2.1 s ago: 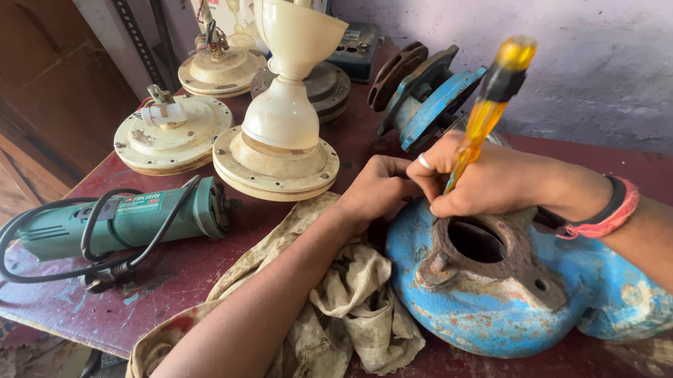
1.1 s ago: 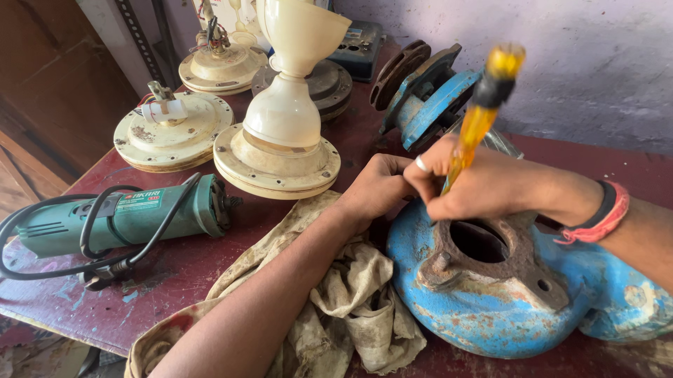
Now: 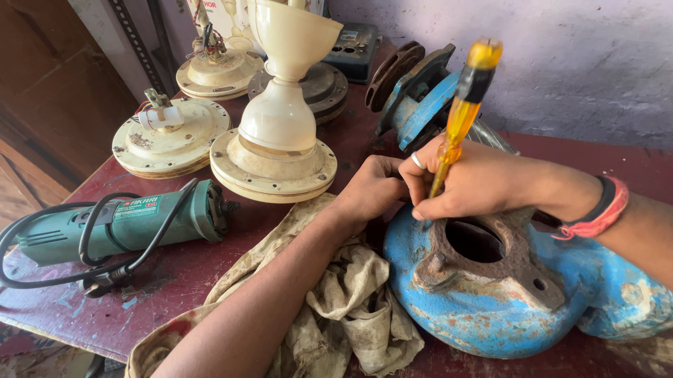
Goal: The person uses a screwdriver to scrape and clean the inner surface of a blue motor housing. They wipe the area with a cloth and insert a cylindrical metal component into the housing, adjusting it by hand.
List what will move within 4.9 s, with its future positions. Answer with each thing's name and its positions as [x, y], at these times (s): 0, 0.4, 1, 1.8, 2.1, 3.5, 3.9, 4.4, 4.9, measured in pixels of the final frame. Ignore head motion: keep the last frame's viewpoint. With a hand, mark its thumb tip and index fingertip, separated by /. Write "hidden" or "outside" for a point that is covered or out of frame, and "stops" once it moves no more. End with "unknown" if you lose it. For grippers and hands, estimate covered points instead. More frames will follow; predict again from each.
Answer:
yellow-handled screwdriver: [459, 126] [463, 133] [518, 84] [527, 73] [523, 73] [503, 76] [498, 77] [490, 80] [479, 82]
stained beige cloth: [336, 300] [336, 300] [333, 316] [339, 291] [341, 279] [320, 282] [323, 275] [325, 286] [316, 281]
left hand: [415, 188]/[425, 186] [414, 189]/[423, 186] [351, 277]/[354, 256] [390, 238]/[382, 220] [426, 221]/[423, 198] [391, 204]/[384, 191] [414, 215]/[420, 192] [410, 232]/[427, 224] [408, 223]/[416, 202]
right hand: [413, 218]/[425, 206] [417, 206]/[420, 200] [431, 140]/[445, 139] [437, 123]/[455, 125] [436, 127]/[453, 126] [433, 135]/[447, 130] [431, 136]/[445, 133] [427, 145]/[442, 139] [427, 145]/[442, 140]

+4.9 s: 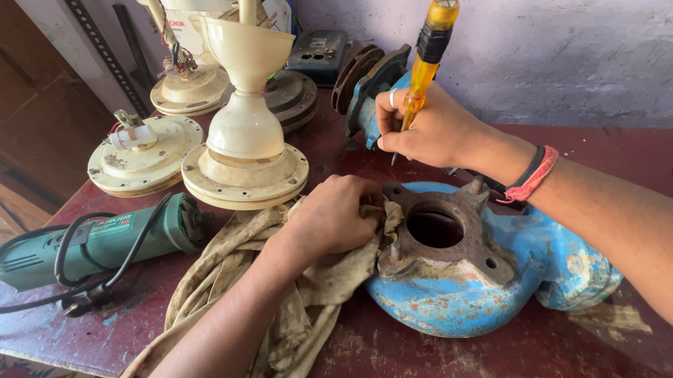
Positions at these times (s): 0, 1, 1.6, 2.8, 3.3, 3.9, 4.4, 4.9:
yellow-handled screwdriver: [421, 82] [412, 92] [411, 91] [447, 90] [415, 59] [358, 103] [356, 111] [353, 110]
left hand: [372, 219]/[379, 199] [387, 200]/[370, 193] [392, 194]/[371, 192] [385, 180]/[402, 172] [378, 177]/[398, 171] [374, 170]/[384, 181] [374, 166]/[393, 175] [374, 166]/[390, 175]
right hand: [382, 144]/[394, 139] [380, 147]/[391, 143] [382, 147]/[393, 141] [394, 122]/[392, 114] [389, 101]/[386, 116] [363, 165]/[373, 173] stops

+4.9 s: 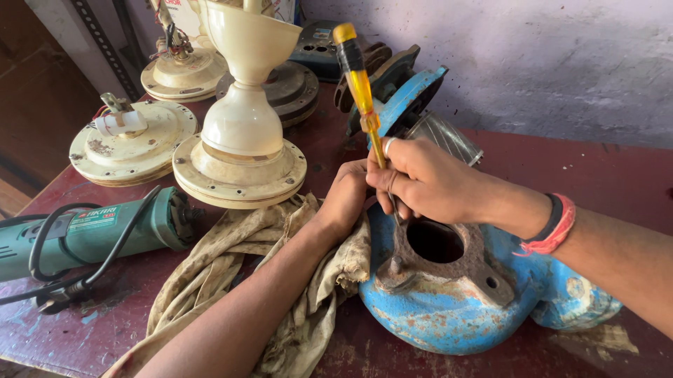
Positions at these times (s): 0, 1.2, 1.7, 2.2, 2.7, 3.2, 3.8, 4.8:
yellow-handled screwdriver: [367, 113] [373, 109] [377, 107] [381, 106] [369, 107] [389, 89] [415, 79] [431, 68]
stained beige cloth: [284, 292] [284, 292] [284, 292] [284, 292] [288, 281] [277, 270] [266, 258] [266, 258]
blue pump housing with rusty flange: [461, 273] [458, 271] [460, 272] [460, 272] [467, 277] [467, 277] [472, 267] [446, 237]
left hand: [381, 171]/[396, 181] [385, 173]/[399, 182] [384, 177]/[397, 182] [386, 177]/[401, 184] [352, 202]/[347, 195] [360, 183]/[343, 172] [413, 213]/[419, 197] [352, 215]/[376, 197]
right hand: [372, 170]/[378, 181] [376, 173]/[384, 179] [376, 175]/[384, 184] [373, 182]/[383, 190] [382, 171]/[391, 175] [390, 153]/[399, 162] [401, 149]/[400, 165] [409, 125]/[407, 141]

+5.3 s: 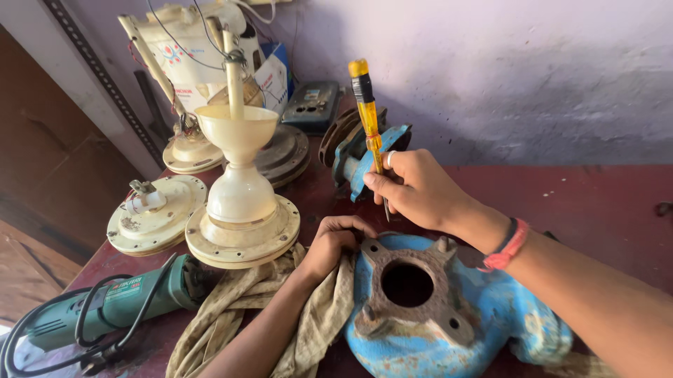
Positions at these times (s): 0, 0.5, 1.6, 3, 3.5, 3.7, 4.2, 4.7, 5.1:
yellow-handled screwdriver: [371, 134] [466, 146] [433, 165] [484, 157] [511, 137] [498, 146] [449, 167] [429, 166] [498, 114]
blue pump housing with rusty flange: [433, 313] [435, 319] [439, 328] [451, 340] [457, 350] [448, 337] [437, 329] [440, 332] [445, 338]
left hand: [351, 245]/[373, 236] [376, 247]/[379, 249] [371, 247]/[380, 253] [368, 255]/[377, 245] [395, 218]/[409, 207] [370, 218]/[383, 219] [380, 220]/[390, 229] [398, 237]/[405, 237] [419, 264]/[426, 246]
right hand: [366, 176]/[372, 188] [420, 200]/[413, 210] [411, 246]/[419, 235] [412, 222]/[418, 224] [435, 194]/[437, 205] [428, 210]/[432, 220] [412, 244]/[414, 243] [416, 243]/[421, 239] [441, 188]/[439, 197]

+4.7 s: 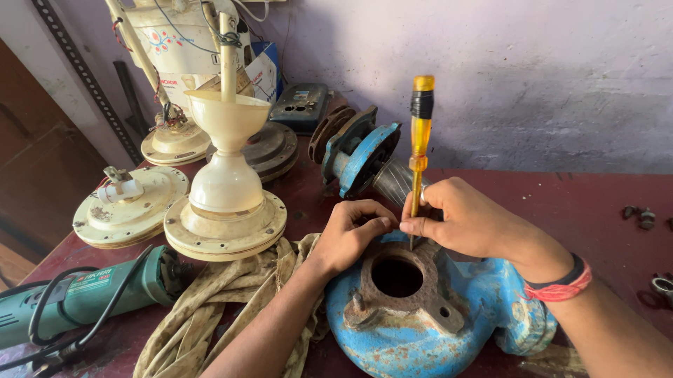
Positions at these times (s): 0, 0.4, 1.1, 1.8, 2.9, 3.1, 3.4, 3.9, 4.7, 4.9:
yellow-handled screwdriver: [419, 155] [480, 109] [549, 238] [537, 233] [538, 233] [537, 232] [534, 231] [539, 266] [538, 271] [532, 272]
left hand: [387, 222]/[394, 224] [405, 245]/[413, 230] [370, 196]/[385, 212] [372, 194]/[386, 212] stops
right hand: [404, 225]/[409, 224] [428, 175]/[426, 185] [441, 259]/[442, 252] [439, 255]/[438, 249] [436, 257]/[436, 251] [437, 252]/[438, 247] [435, 256]/[435, 245] [437, 264]/[442, 258] [434, 264]/[440, 259] [433, 260]/[436, 251]

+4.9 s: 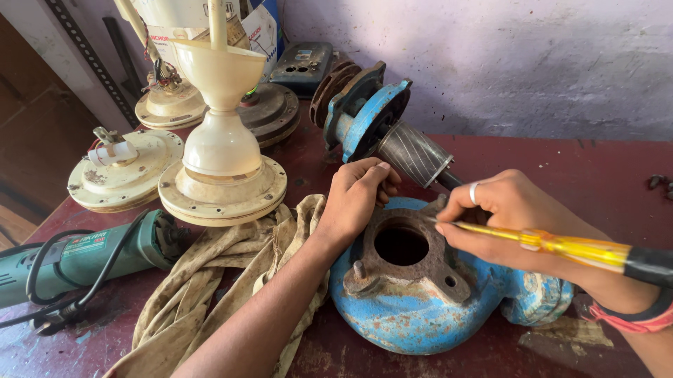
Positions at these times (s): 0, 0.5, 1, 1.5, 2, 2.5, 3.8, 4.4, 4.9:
yellow-handled screwdriver: [552, 244] [555, 220] [561, 218] [563, 232] [561, 234] [555, 234] [547, 201] [550, 193] [554, 191]
right hand: [443, 231]/[446, 222] [443, 228]/[449, 223] [444, 232]/[449, 231] [448, 235]/[459, 231] [443, 228]/[449, 223] [438, 228]/[446, 222] [431, 220]/[437, 215] [433, 218]/[444, 219] [434, 218]/[446, 220]

